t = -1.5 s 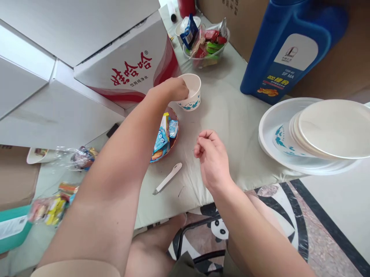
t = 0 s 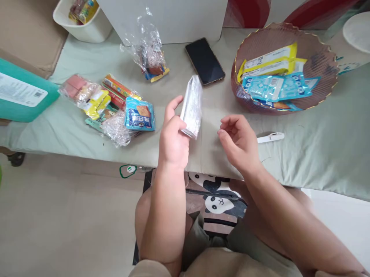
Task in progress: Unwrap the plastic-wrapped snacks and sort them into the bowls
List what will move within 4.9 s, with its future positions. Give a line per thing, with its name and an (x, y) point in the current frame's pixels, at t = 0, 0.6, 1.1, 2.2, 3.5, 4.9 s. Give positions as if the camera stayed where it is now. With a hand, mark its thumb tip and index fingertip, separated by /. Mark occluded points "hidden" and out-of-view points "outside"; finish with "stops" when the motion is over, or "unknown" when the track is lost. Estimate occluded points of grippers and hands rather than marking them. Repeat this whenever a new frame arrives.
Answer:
white snack packet in clear plastic wrap: (192, 107) (254, 139) (245, 133) (231, 125) (212, 118) (275, 148)
white utility knife: (265, 139) (265, 139) (265, 139) (253, 137) (247, 137) (284, 150)
left hand: (188, 117)/(185, 98) (243, 120)/(232, 123) (233, 125)/(220, 119) (220, 138)/(219, 123) (206, 128)/(190, 116) (255, 153)/(241, 142)
right hand: (219, 133)/(221, 125) (246, 138)/(243, 137) (236, 147)/(236, 149) (254, 141)/(251, 135) (248, 141)/(248, 141) (246, 151)/(245, 138)

